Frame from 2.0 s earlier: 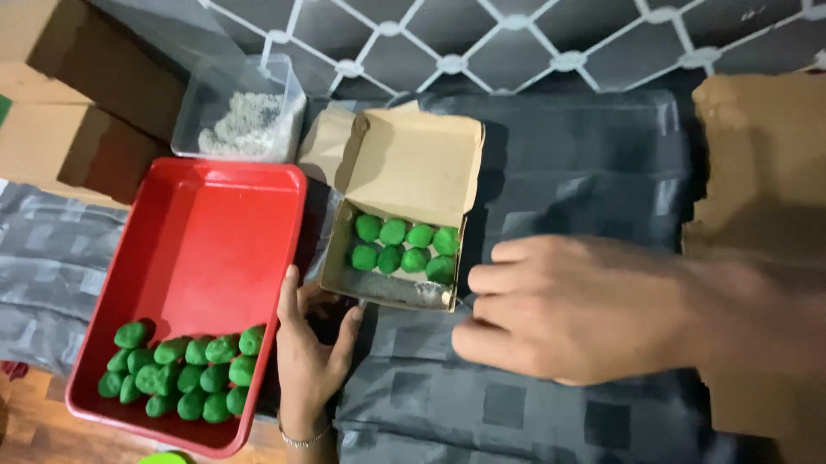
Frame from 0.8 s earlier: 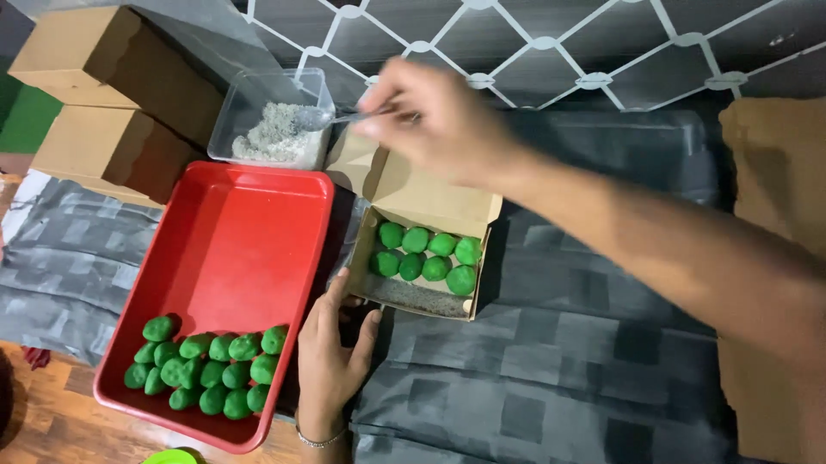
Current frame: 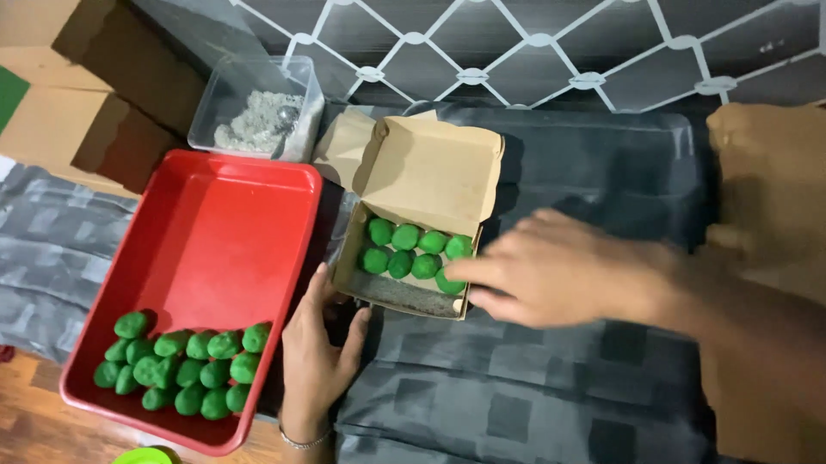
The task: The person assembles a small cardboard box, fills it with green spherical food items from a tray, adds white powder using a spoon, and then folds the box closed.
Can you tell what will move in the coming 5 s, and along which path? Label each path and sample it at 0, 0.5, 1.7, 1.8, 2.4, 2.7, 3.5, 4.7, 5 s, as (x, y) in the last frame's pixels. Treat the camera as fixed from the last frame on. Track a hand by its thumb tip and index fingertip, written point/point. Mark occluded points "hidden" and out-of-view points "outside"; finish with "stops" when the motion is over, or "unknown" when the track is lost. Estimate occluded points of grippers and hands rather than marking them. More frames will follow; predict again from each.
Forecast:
small brown cardboard box: (418, 229) (504, 236) (527, 236) (529, 236) (530, 236) (529, 237) (534, 234) stops
left hand: (364, 314)/(320, 266) (397, 323)/(380, 270) (458, 239)/(463, 209) (457, 239)/(457, 204) (449, 246)/(476, 249) (450, 247)/(462, 256) (450, 229)/(444, 193) (476, 289)/(495, 210) (483, 283)/(498, 211)
right hand: (472, 285)/(459, 278) (590, 304)/(594, 302) (599, 243)/(596, 231) (602, 242)/(597, 229) (605, 249)/(580, 247) (611, 248)/(586, 251) (622, 227)/(629, 191) (622, 245)/(630, 189) (615, 257)/(622, 216)

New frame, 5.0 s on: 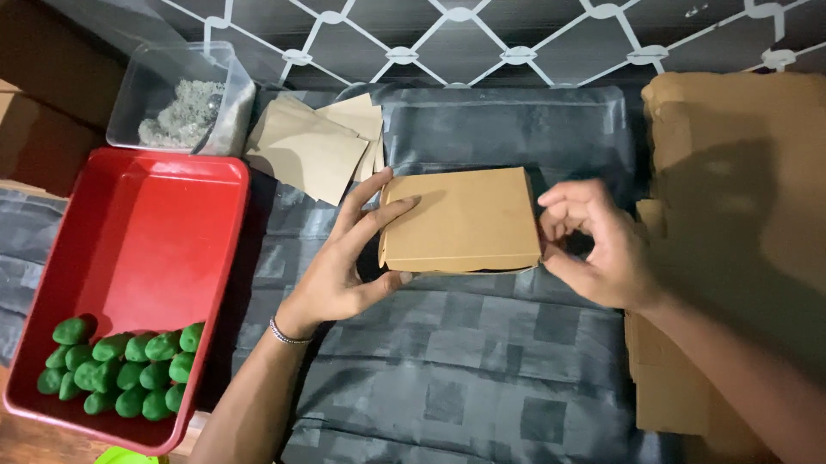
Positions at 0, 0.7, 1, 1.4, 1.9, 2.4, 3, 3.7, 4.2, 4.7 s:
left hand: (407, 275)/(413, 202) (390, 242)/(388, 187) (400, 248)/(395, 191) (379, 232)/(384, 191) (404, 278)/(413, 197) (402, 269)/(407, 206) (402, 264)/(411, 203) (397, 270)/(411, 207) (436, 275)/(439, 213) (411, 242)/(404, 186)
right hand: (542, 242)/(543, 201) (542, 251)/(523, 264) (545, 252)/(554, 275) (537, 277)/(553, 244) (516, 268)/(511, 235) (514, 271)/(515, 236) (520, 268)/(515, 239) (521, 268)/(516, 252) (498, 301)/(496, 241) (479, 335)/(470, 254)

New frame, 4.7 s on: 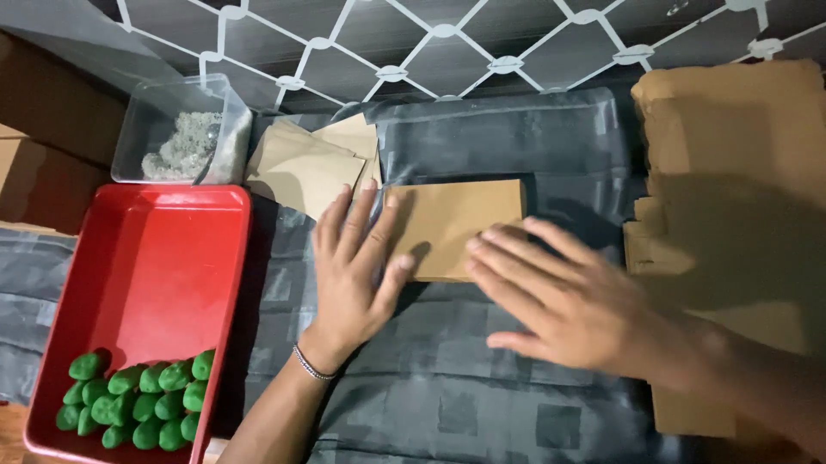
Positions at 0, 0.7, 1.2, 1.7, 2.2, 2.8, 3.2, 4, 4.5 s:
small brown cardboard box: (454, 229) (455, 230) (456, 231) (455, 230) (454, 231) (453, 219) (456, 228) (457, 230) (476, 206)
left hand: (410, 255)/(398, 201) (423, 262)/(426, 215) (434, 277)/(427, 215) (439, 285)/(426, 215) (437, 285)/(426, 217) (427, 280)/(428, 213) (427, 285)/(429, 218) (421, 279)/(404, 212) (435, 271)/(378, 202)
right hand: (484, 344)/(469, 264) (519, 247)/(566, 266) (525, 198)/(522, 222) (527, 194)/(528, 221) (486, 276)/(509, 284) (429, 269)/(438, 257) (534, 283)/(541, 232) (498, 301)/(497, 197) (499, 291)/(544, 182)

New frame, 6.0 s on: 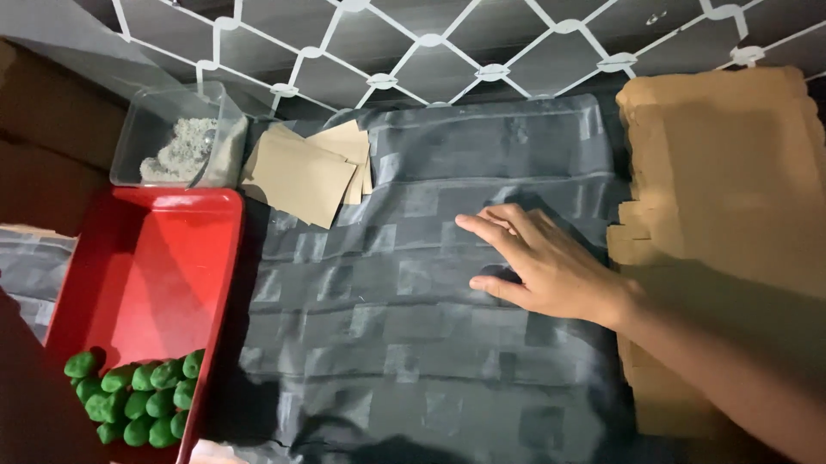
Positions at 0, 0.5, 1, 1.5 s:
right hand: (476, 282)/(458, 219) (480, 279)/(457, 227) (477, 279)/(455, 232) (474, 279)/(451, 234)

